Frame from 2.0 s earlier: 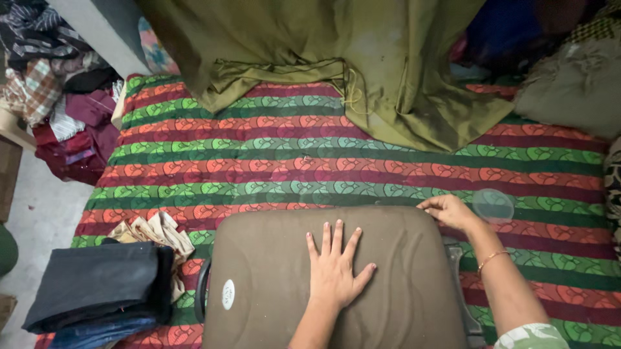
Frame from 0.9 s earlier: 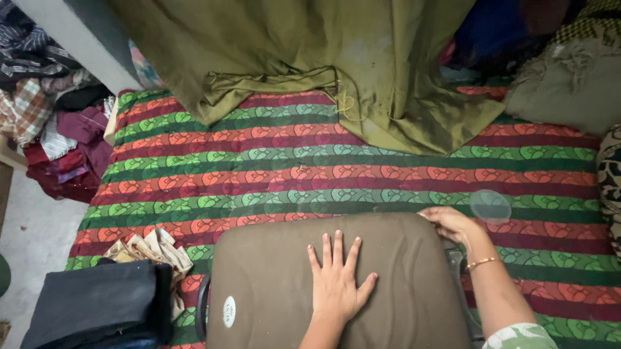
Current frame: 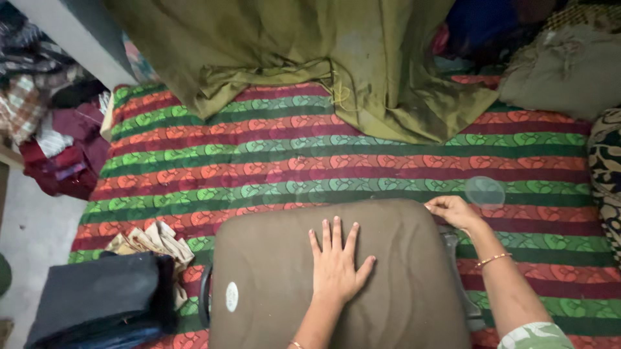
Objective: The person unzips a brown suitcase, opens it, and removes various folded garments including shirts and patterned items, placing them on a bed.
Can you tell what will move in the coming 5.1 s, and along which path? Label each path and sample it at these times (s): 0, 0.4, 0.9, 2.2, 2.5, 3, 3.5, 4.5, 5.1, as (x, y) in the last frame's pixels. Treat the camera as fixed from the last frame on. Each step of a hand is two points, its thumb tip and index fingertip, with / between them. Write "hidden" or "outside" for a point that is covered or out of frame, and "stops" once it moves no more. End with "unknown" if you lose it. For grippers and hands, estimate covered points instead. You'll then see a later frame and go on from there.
brown suitcase: (335, 284) (332, 287) (327, 287) (334, 296) (333, 297) (331, 291) stops
left hand: (373, 259)/(354, 222) (457, 347)/(469, 335) outside/(459, 348) (369, 225)/(350, 204) (375, 242)/(354, 211) (372, 240)/(353, 208) (370, 240)/(352, 209) (367, 239)/(349, 208) (365, 238)/(349, 208)
right hand: (426, 207)/(422, 208) (428, 212)/(423, 213) (427, 215)/(421, 210) (429, 211)/(424, 215) (428, 209)/(427, 218) (436, 214)/(433, 219) (429, 215)/(426, 215) (436, 233)/(435, 235) (447, 254)/(447, 257)

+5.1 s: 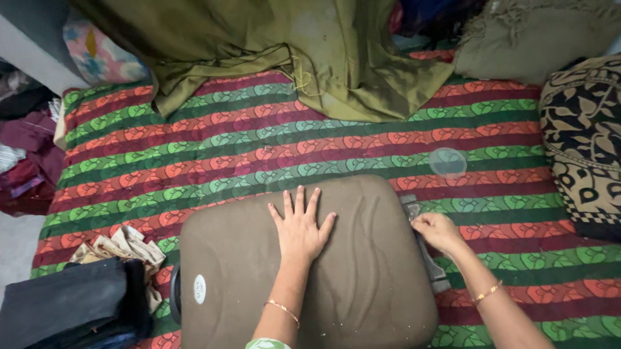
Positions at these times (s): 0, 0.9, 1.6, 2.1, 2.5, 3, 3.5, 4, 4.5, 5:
brown suitcase: (305, 269) (309, 275) (310, 282) (308, 287) (306, 286) (302, 294) (302, 296) (300, 295) (304, 295) (304, 301)
left hand: (334, 215)/(316, 188) (338, 247)/(321, 215) (341, 305)/(328, 269) (339, 307)/(326, 270) (340, 309)/(326, 270) (336, 310)/(323, 272) (336, 313)/(322, 274) (336, 314)/(323, 275) (324, 338)/(318, 298) outside/(310, 322)
right hand: (414, 223)/(416, 226) (439, 281)/(435, 284) (447, 305)/(441, 307) (441, 327)/(437, 332) (435, 334)/(432, 340) outside (433, 344)/outside outside outside outside

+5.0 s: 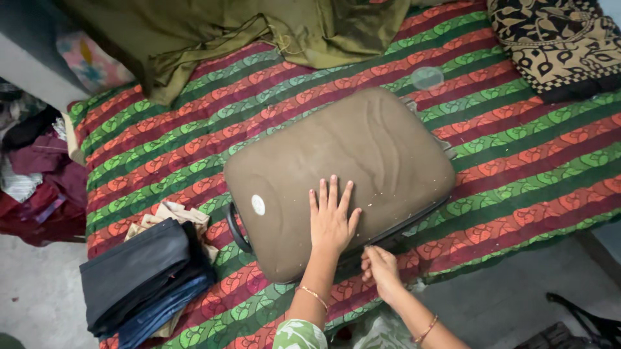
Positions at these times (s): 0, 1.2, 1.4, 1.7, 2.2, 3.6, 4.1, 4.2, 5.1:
brown suitcase: (339, 182) (350, 180) (354, 179) (354, 179) (356, 180) (354, 181) stops
left hand: (359, 210)/(349, 180) (348, 264)/(342, 263) (352, 263)/(349, 262) (347, 261)/(346, 263) (348, 266)/(336, 269) (337, 261)/(345, 267) (328, 268)/(338, 268) (317, 273)/(326, 272) (281, 282)/(291, 287)
right hand: (368, 248)/(364, 258) (361, 260)/(359, 255) (363, 259)/(360, 255) (356, 262)/(353, 259) (363, 251)/(360, 247) (356, 252)/(357, 251) (354, 253)/(356, 251) (355, 252)/(356, 251) (348, 247)/(351, 248)

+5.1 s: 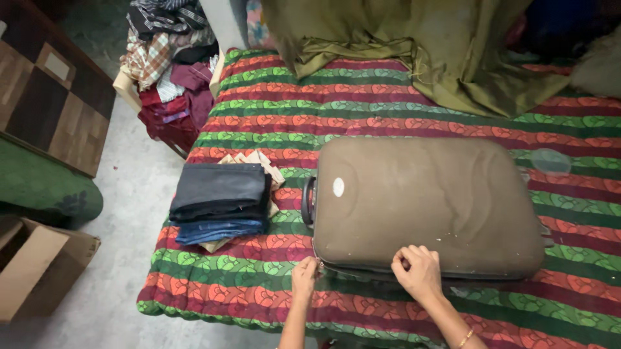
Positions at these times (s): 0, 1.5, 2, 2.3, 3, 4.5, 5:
brown suitcase: (426, 206) (425, 206) (424, 204) (429, 206) (425, 196) (422, 188) (421, 186)
left hand: (315, 259)/(321, 268) (310, 243)/(313, 248) (310, 242)/(316, 252) (314, 249)/(320, 247) (320, 246)/(323, 243) (327, 199)/(324, 208) (323, 192)/(322, 194)
right hand: (396, 260)/(398, 262) (382, 253)/(387, 257) (345, 252)/(349, 242) (314, 251)/(314, 233) (318, 234)/(321, 231) (318, 193)/(320, 193) (319, 182)/(320, 180)

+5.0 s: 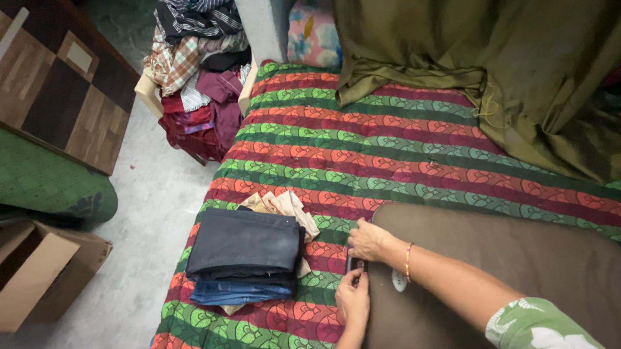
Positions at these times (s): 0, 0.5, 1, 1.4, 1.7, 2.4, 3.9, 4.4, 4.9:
brown suitcase: (500, 296) (498, 287) (494, 278) (489, 273) (488, 267) (490, 277) (480, 257) (485, 259) (489, 269)
left hand: (364, 272)/(361, 271) (365, 276)/(363, 272) (366, 246)/(365, 245) (367, 241)/(364, 237) (365, 241)/(364, 238) (366, 244)/(366, 246) (365, 235)/(360, 221) (366, 226)/(367, 227) (363, 229)/(365, 232)
right hand: (359, 255)/(360, 251) (363, 223)/(363, 223) (366, 232)/(362, 227) (366, 228)/(365, 227) (369, 227)/(366, 229) (368, 231)/(364, 219) (364, 218)/(351, 217) (383, 196)/(386, 192) (402, 196)/(407, 196)

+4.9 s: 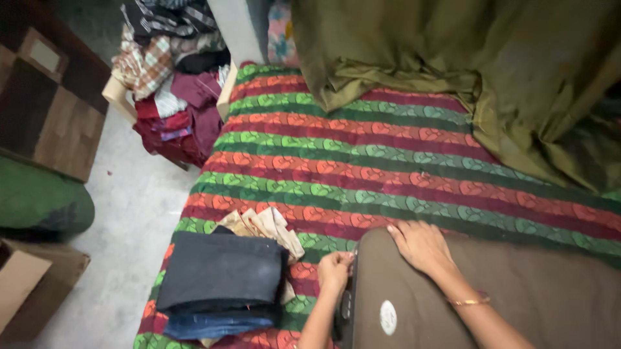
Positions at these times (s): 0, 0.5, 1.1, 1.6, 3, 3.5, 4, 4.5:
brown suitcase: (487, 312) (492, 315) (491, 318) (491, 317) outside outside outside (515, 298)
left hand: (350, 256)/(352, 259) (348, 255)/(346, 259) (350, 250)/(351, 254) (347, 248)/(348, 252) outside outside/(318, 329) (366, 224)/(333, 199) (382, 210)/(366, 161)
right hand: (392, 229)/(398, 225) (391, 228)/(399, 227) (390, 228)/(398, 225) (390, 231)/(400, 232) outside outside outside outside

